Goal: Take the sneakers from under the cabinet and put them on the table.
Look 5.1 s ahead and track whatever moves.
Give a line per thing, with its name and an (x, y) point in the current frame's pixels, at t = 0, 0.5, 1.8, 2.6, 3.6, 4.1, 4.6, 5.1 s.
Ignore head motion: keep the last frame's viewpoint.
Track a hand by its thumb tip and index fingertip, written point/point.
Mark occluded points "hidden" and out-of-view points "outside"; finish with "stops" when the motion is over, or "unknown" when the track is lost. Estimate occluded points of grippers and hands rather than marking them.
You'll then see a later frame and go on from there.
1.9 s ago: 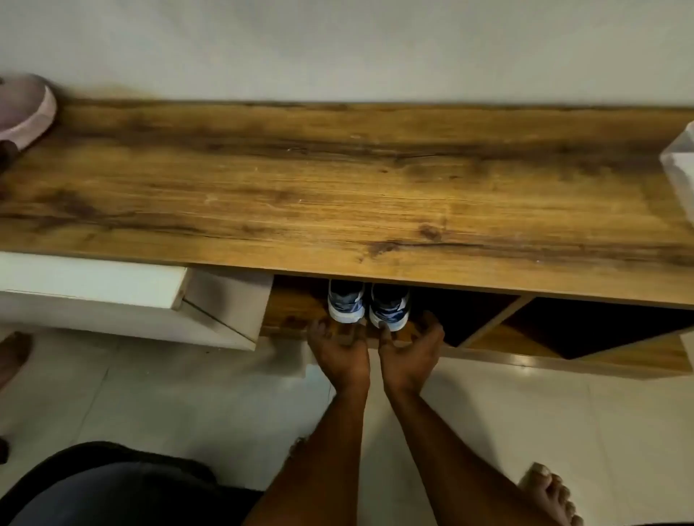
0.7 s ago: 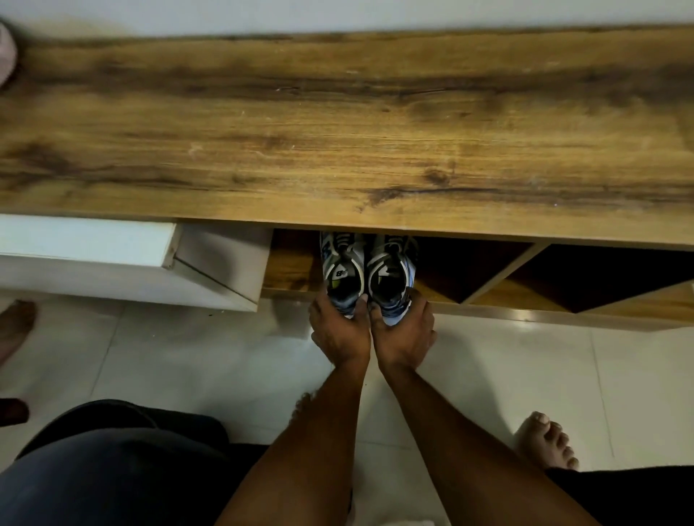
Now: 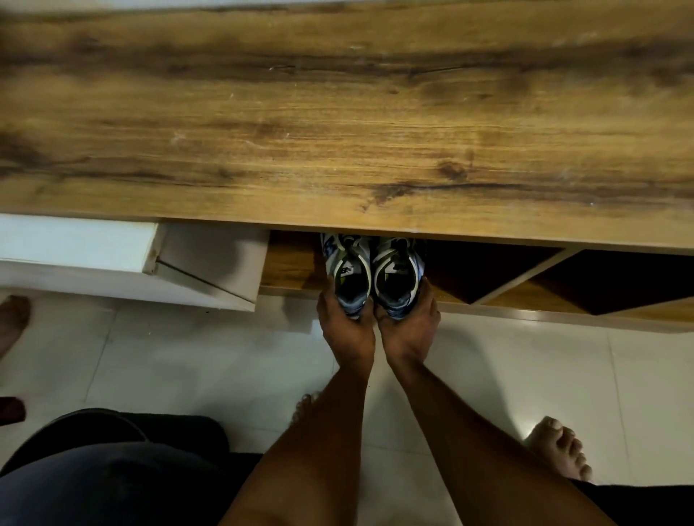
blue and white sneaker: (348, 269) (352, 272) (405, 392) (681, 92) (507, 53) (507, 59) (508, 43) (497, 77)
blue and white sneaker: (398, 271) (407, 276) (589, 395) outside (631, 56) (628, 65) (636, 66) (627, 80)
left hand: (370, 302)/(331, 279) (379, 305)/(341, 286) outside/(360, 436) unknown
right hand: (375, 305)/(424, 280) (388, 315)/(435, 286) unknown

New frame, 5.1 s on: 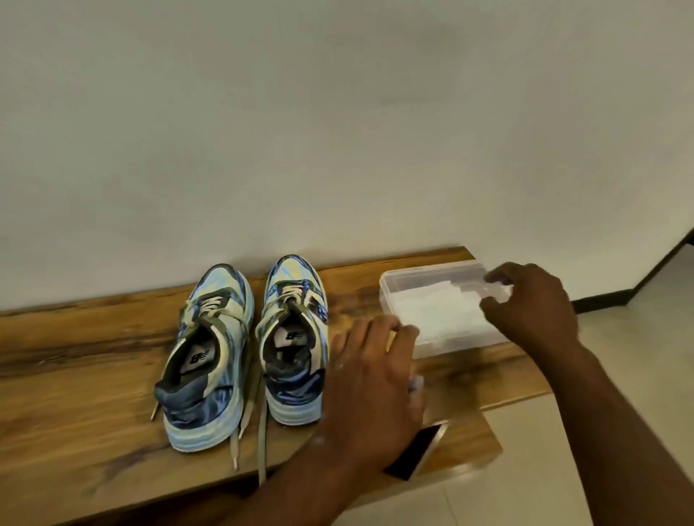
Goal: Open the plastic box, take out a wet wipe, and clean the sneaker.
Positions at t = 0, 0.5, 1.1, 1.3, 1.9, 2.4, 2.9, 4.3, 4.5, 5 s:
clear plastic box with hinged lid: (447, 308) (452, 306) (447, 305) (448, 305) (449, 304) (455, 305) (468, 316) (476, 339) (476, 332) (476, 332)
white wet wipe: hidden hidden hidden hidden hidden hidden hidden (448, 339) (458, 342) (474, 328)
left hand: (424, 383)/(417, 332) (436, 366)/(430, 326) (424, 367)/(421, 333) (424, 369)/(421, 336) (450, 355)/(437, 334) (435, 344)/(400, 290) (442, 332)/(403, 290) (407, 292)/(385, 281) (445, 320)/(436, 303) (452, 314)/(442, 310)
right hand: (481, 304)/(487, 279) (507, 339)/(507, 297) (495, 346)/(499, 293) (496, 347)/(498, 293) (500, 341)/(499, 297) (499, 298)/(529, 278) (535, 272)/(542, 280) (466, 329)/(452, 315) (463, 327)/(452, 317) (472, 294)/(471, 298)

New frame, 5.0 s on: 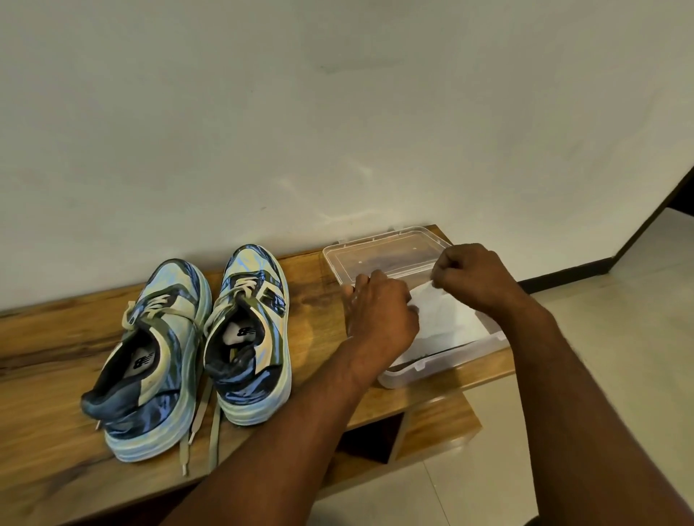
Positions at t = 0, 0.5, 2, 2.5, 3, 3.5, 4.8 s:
blue and white sneaker: (248, 330) (248, 330) (217, 326) (231, 322) (224, 329) (224, 326) (214, 321)
white wet wipe: (439, 311) (415, 251) (292, 293) (292, 285) (270, 317) (236, 331) (219, 347)
left hand: (415, 298)/(407, 294) (398, 249)/(395, 248) (262, 349)/(213, 375) (237, 321)/(240, 328) (209, 339)/(228, 336) (209, 334)/(226, 326) (204, 331)/(227, 320)
right hand: (436, 276)/(435, 280) (441, 236)/(440, 229) (302, 285)/(301, 272) (301, 276)/(295, 259) (290, 300)/(261, 294) (244, 326)/(233, 312) (223, 343)/(210, 335)

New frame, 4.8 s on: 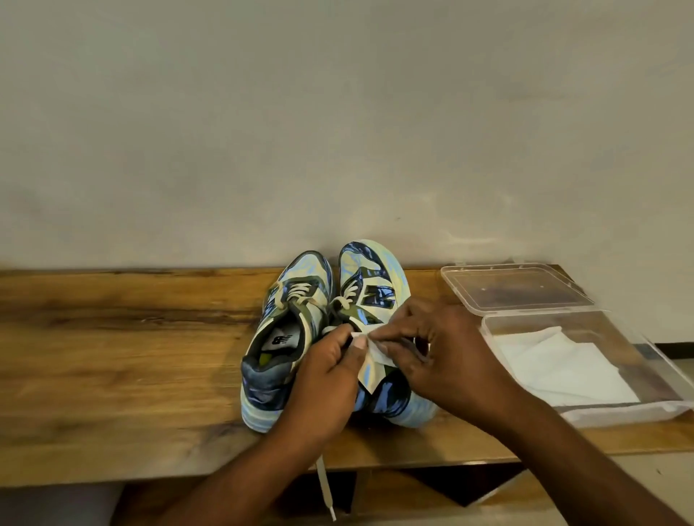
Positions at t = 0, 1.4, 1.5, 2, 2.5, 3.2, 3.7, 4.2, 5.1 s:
blue and white sneaker: (375, 321) (378, 327) (379, 327) (377, 332) (383, 336) (378, 338) (379, 339) (377, 326) (387, 330)
white wet wipe: (375, 347) (398, 340) (399, 340) (391, 361) (373, 356) (402, 345) (395, 348) (386, 344) (403, 363)
left hand: (365, 329)/(373, 321) (386, 352)/(352, 313) (390, 354)/(353, 310) (389, 377)/(358, 344) (366, 371)/(356, 342) (354, 360)/(343, 331) (359, 362)/(346, 333) (385, 377)/(314, 325) (390, 392)/(310, 323)
right hand: (382, 344)/(371, 334) (406, 341)/(400, 331) (405, 339)/(398, 329) (387, 350)/(381, 339) (380, 361)/(374, 354) (400, 335)/(395, 326) (392, 339)/(385, 328) (384, 348)/(376, 321) (397, 343)/(396, 338)

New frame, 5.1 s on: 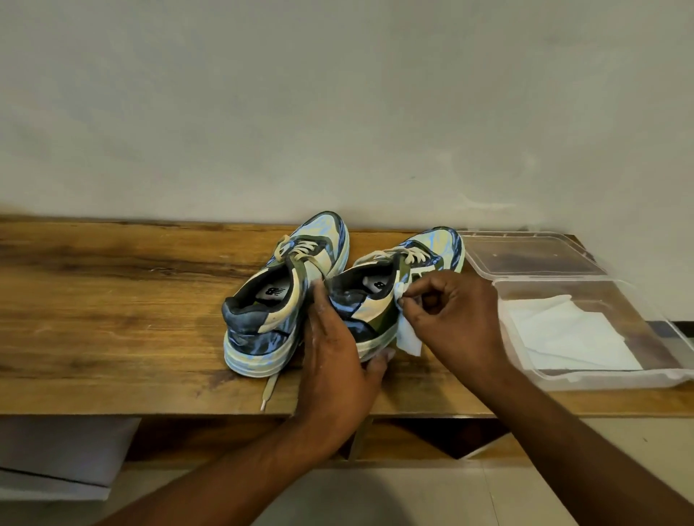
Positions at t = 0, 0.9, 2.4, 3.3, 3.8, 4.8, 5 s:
blue and white sneaker: (393, 287) (414, 285) (391, 287) (354, 285) (350, 289) (340, 287) (340, 290)
white wet wipe: (407, 320) (422, 320) (389, 346) (369, 306) (356, 306) (354, 306) (335, 308)
left hand: (392, 347)/(316, 277) (412, 316)/(418, 242) (382, 338)/(327, 243) (321, 339)/(294, 266) (344, 345)/(295, 278) (318, 333)/(300, 288) (321, 340)/(296, 287)
right hand: (403, 301)/(402, 295) (423, 296)/(422, 286) (387, 321)/(385, 311) (380, 290)/(381, 278) (356, 320)/(356, 279) (363, 302)/(361, 281) (346, 309)/(338, 289)

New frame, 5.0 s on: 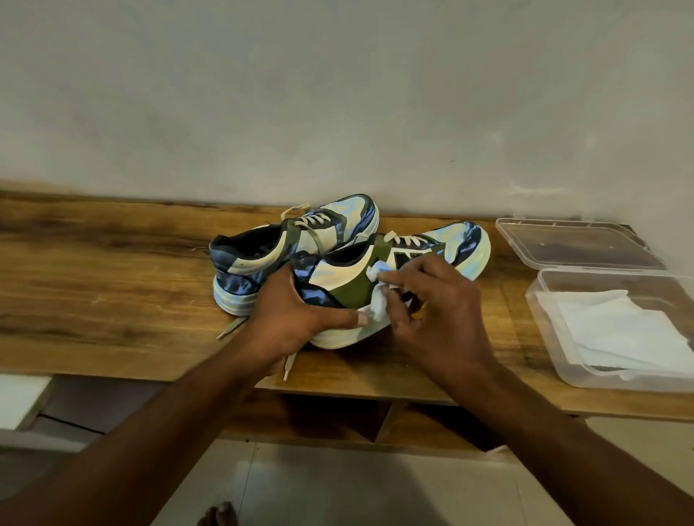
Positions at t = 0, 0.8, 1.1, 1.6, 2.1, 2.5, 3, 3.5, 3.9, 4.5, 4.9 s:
blue and white sneaker: (382, 273) (397, 281) (402, 282) (404, 282) (408, 283) (408, 283) (406, 283) (403, 281) (393, 281) (399, 286) (400, 282)
white wet wipe: (378, 291) (390, 289) (423, 279) (417, 275) (414, 275) (425, 269) (414, 277) (416, 281) (427, 269) (414, 295) (408, 310)
left hand: (363, 322)/(337, 269) (376, 325)/(343, 258) (378, 322)/(343, 257) (381, 323)/(346, 257) (385, 327)/(351, 258) (385, 326)/(350, 257) (380, 324)/(348, 259) (377, 323)/(345, 259) (369, 321)/(337, 260) (370, 331)/(339, 262) (365, 328)/(341, 260)
right hand: (389, 292)/(382, 272) (392, 294)/(390, 278) (431, 275)/(431, 261) (424, 273)/(425, 262) (417, 283)/(418, 272) (434, 272)/(433, 263) (424, 284)/(422, 270) (422, 291)/(419, 276) (437, 281)/(434, 264) (413, 315)/(410, 302) (404, 327)/(409, 323)

